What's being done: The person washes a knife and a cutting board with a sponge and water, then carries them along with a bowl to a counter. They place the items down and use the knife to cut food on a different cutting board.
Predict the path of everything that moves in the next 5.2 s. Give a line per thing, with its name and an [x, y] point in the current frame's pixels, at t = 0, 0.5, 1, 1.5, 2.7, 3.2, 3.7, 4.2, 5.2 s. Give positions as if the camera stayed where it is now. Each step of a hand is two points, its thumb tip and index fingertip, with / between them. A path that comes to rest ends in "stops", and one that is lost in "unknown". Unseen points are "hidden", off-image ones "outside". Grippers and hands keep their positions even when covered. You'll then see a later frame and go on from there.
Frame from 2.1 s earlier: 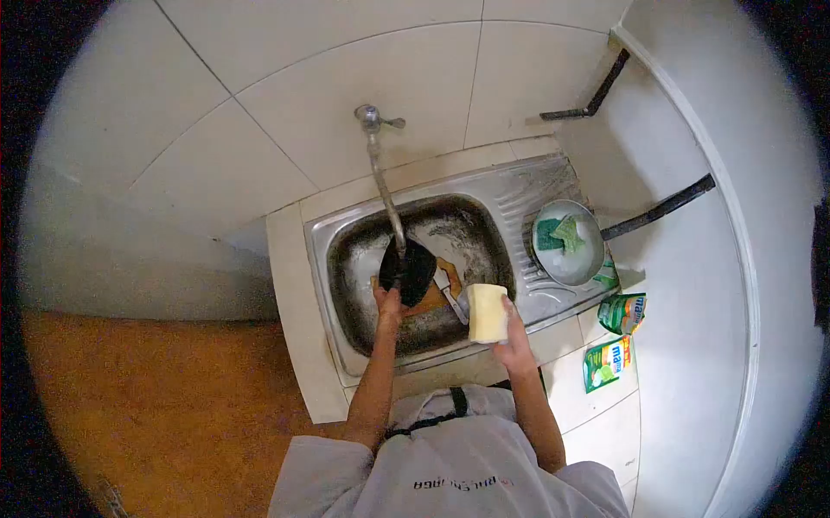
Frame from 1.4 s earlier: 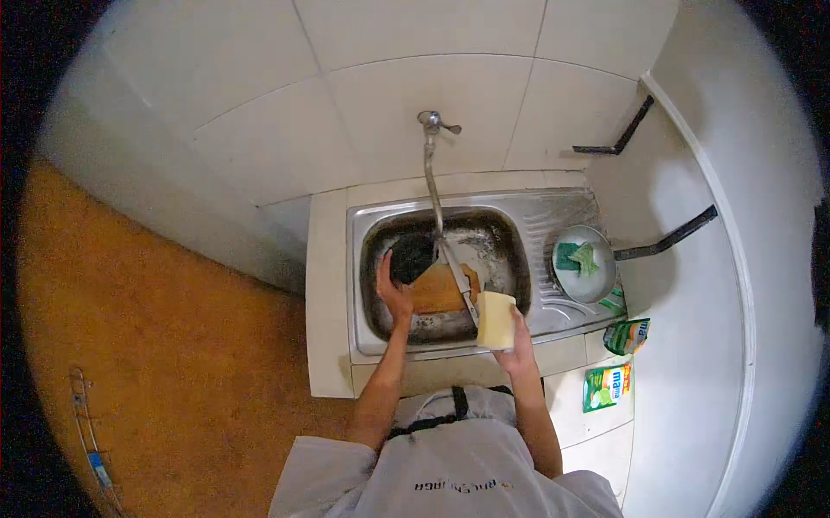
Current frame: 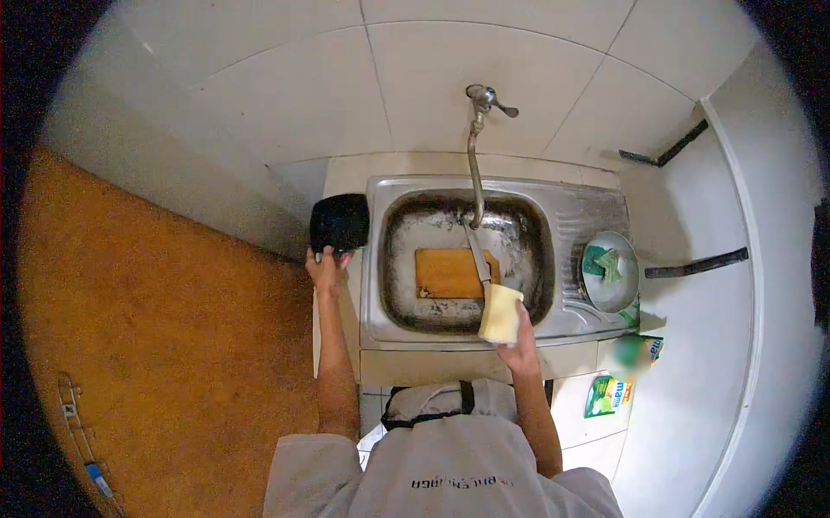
large kitchen knife: [482, 268] [482, 268] [485, 266] [472, 264] [479, 247] [464, 283] [467, 290] [480, 289] [504, 300]
yellow sponge: [501, 313] [515, 314] [530, 308] [513, 306] [515, 304] [502, 303] [494, 304] [493, 298] [501, 273]
left hand: [326, 248]/[310, 243] [319, 256]/[293, 251] [495, 292]/[485, 287] [472, 296]/[463, 286] [455, 253]/[454, 263] [432, 286]/[443, 303] [439, 299]/[449, 314] [454, 303]/[463, 314] [481, 321]/[475, 324]
right hand: [521, 303]/[504, 298] [521, 306]/[515, 302] [534, 302]/[538, 292] [518, 300]/[518, 292] [544, 295]/[524, 286] [527, 294]/[509, 287] [516, 291]/[495, 288] [516, 289]/[496, 283] [509, 265]/[502, 270]

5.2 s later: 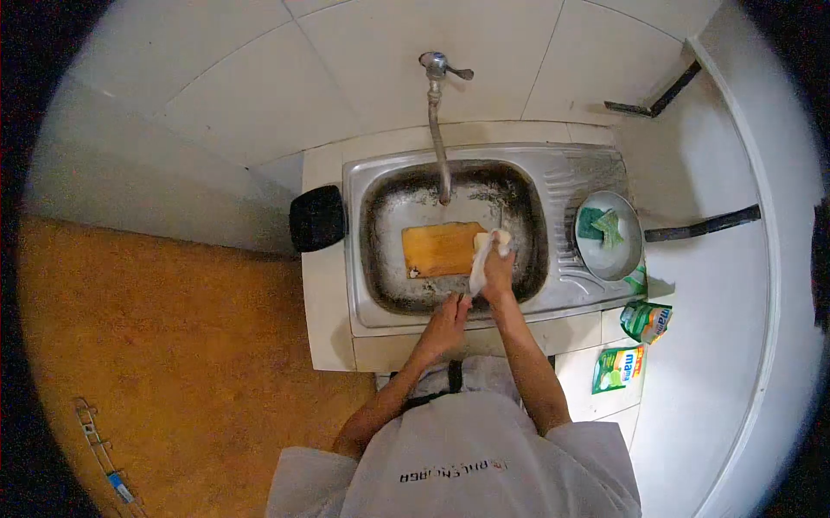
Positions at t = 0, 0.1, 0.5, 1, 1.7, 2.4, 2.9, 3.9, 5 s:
large kitchen knife: [476, 280] [477, 277] [473, 260] [468, 256] [482, 252] [490, 252] [494, 249] [494, 266] [493, 255]
yellow sponge: [490, 245] [493, 241] [481, 260] [515, 249] [493, 258] [503, 232] [490, 257] [523, 227] [498, 250]
left hand: [466, 300]/[462, 302] [466, 300]/[465, 306] [461, 288]/[459, 298] [444, 287]/[456, 300] [478, 303]/[465, 279] [477, 303]/[467, 284] [472, 292]/[472, 286] [474, 302]/[473, 302] [470, 302]/[469, 303]
right hand: [497, 235]/[491, 241] [495, 231]/[493, 237] [494, 246]/[472, 248] [539, 239]/[519, 231] [500, 247]/[494, 244] [508, 215]/[503, 217] [497, 238]/[494, 239] [530, 209]/[517, 213] [500, 234]/[496, 239]

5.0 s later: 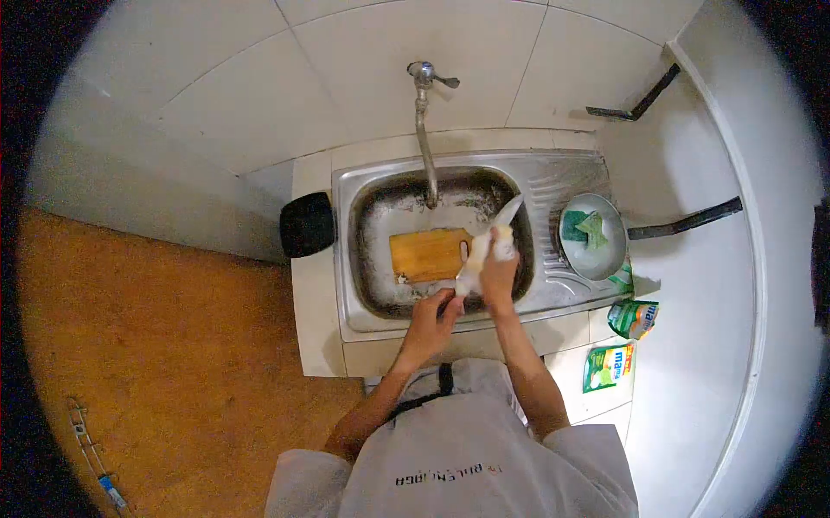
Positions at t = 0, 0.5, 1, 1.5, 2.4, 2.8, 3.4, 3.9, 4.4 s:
large kitchen knife: [480, 255] [474, 267] [479, 273] [484, 274] [473, 259] [479, 253] [490, 259] [489, 266] [496, 264]
yellow sponge: [485, 251] [483, 260] [520, 227] [530, 221] [509, 269] [502, 269] [506, 265] [513, 258] [496, 267]
left hand: [459, 301]/[458, 302] [453, 307]/[452, 310] [453, 312]/[450, 318] [458, 312]/[453, 323] [445, 298]/[453, 307] [457, 302]/[455, 296] [465, 308]/[452, 292] [466, 306]/[464, 295] [470, 303]/[466, 291]
right hand: [487, 236]/[483, 241] [485, 249]/[495, 241] [523, 216]/[515, 221] [538, 204]/[527, 212] [511, 265]/[509, 250] [511, 258]/[503, 255] [511, 258]/[515, 247] [527, 250]/[522, 243] [515, 250]/[504, 244]

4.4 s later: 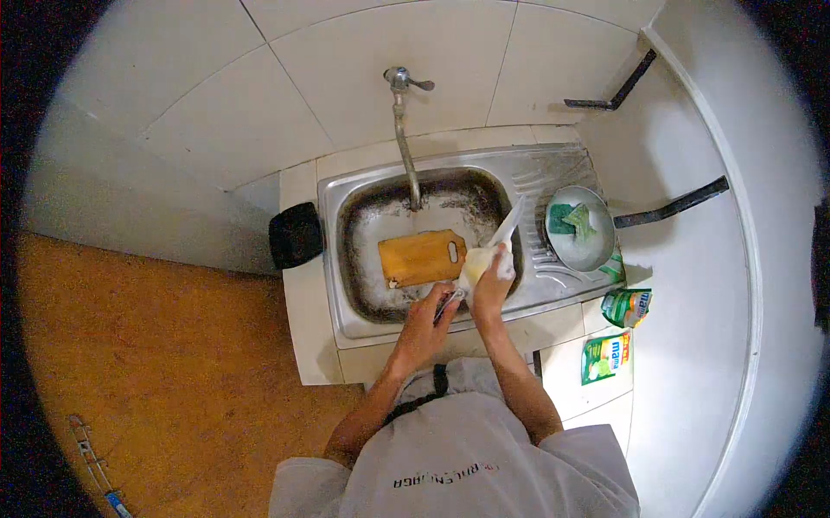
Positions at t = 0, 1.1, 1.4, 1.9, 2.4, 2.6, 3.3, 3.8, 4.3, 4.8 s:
large kitchen knife: [481, 263] [470, 273] [471, 278] [473, 278] [460, 255] [458, 252] [432, 210] [436, 206] [428, 213] [422, 220]
yellow sponge: [482, 265] [494, 241] [510, 221] [535, 208] [490, 259] [484, 262] [504, 268] [502, 272] [497, 275] [491, 277]
left hand: [458, 302]/[453, 291] [445, 312]/[440, 300] [445, 321]/[439, 308] [442, 322]/[438, 307] [438, 300]/[434, 289] [441, 297]/[435, 285] [421, 228]/[419, 223] [424, 213]/[416, 215] [412, 221]/[411, 234] [404, 232]/[398, 245]
right hand: [500, 247]/[490, 242] [505, 221]/[496, 223] [515, 210]/[511, 203] [541, 195]/[543, 187] [499, 234]/[481, 232] [497, 238]/[482, 237] [513, 245]/[506, 244] [512, 248]/[507, 246] [507, 253]/[501, 255] [499, 253]/[493, 253]

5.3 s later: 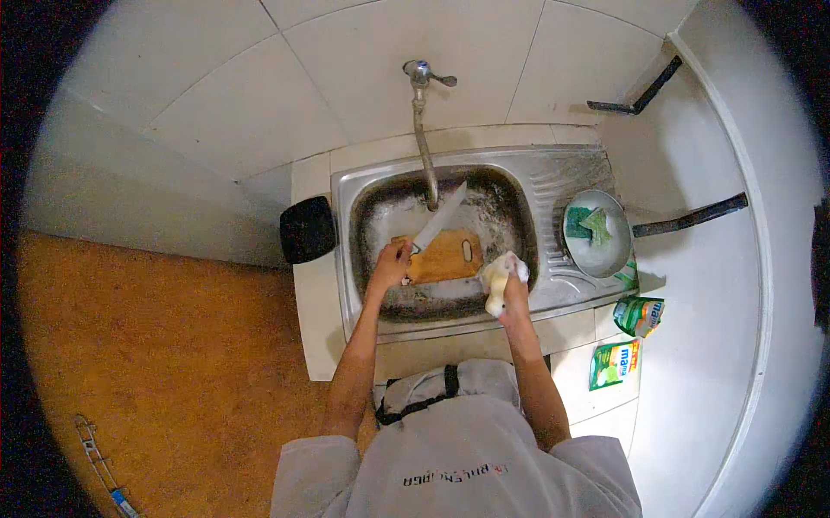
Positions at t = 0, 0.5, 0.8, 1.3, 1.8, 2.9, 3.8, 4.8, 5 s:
large kitchen knife: [429, 231] [420, 245] [417, 251] [414, 253] [446, 207] [430, 232] [405, 260] [439, 213] [426, 234]
yellow sponge: [501, 281] [481, 288] [479, 289] [479, 289] [484, 288] [478, 288] stops
left hand: [412, 241]/[405, 257] [404, 257]/[404, 267] [399, 268]/[395, 284] [394, 273]/[394, 289] [433, 233]/[426, 219] [415, 268]/[408, 254] [395, 297]/[385, 286] [421, 227]/[432, 242] [408, 246]/[417, 261]
right hand: [509, 259]/[501, 260] [490, 268]/[481, 269] [490, 268]/[479, 267] [490, 269]/[475, 272] [495, 269]/[481, 275] [487, 269]/[478, 268] [485, 270]/[477, 270] [490, 267]/[481, 266] [485, 271]/[477, 273]

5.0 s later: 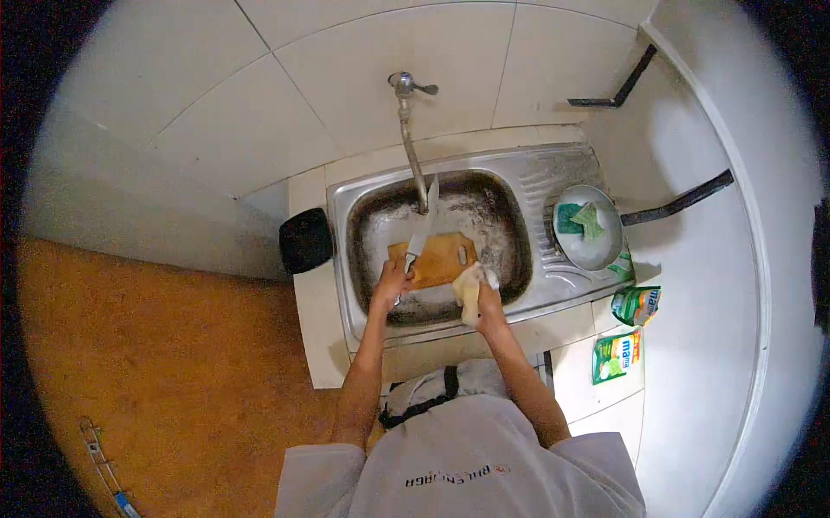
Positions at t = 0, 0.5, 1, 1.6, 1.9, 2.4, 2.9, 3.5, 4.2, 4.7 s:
large kitchen knife: [419, 238] [408, 287] [418, 247] [416, 244] [398, 277] [350, 283] [301, 238] [301, 234] [300, 244] [300, 244]
yellow sponge: [471, 291] [469, 294] [470, 293] [471, 293] [469, 294] [460, 300] [463, 297] [469, 294] [514, 281] [503, 281]
left hand: [402, 250]/[412, 265] [392, 302]/[405, 318] [409, 281]/[400, 270] [408, 280]/[398, 264] [390, 307]/[382, 294] [343, 324]/[333, 308] [302, 273]/[292, 267] [306, 266]/[290, 261] [429, 261]/[421, 241] [422, 291]/[424, 241]
right hand: [480, 272]/[472, 275] [475, 271]/[468, 275] [473, 276]/[467, 278] [479, 275]/[467, 277] [477, 274]/[466, 276] [465, 277]/[455, 278] [467, 274]/[459, 277] [471, 273]/[463, 277] [529, 260]/[512, 257] [515, 261]/[502, 261]

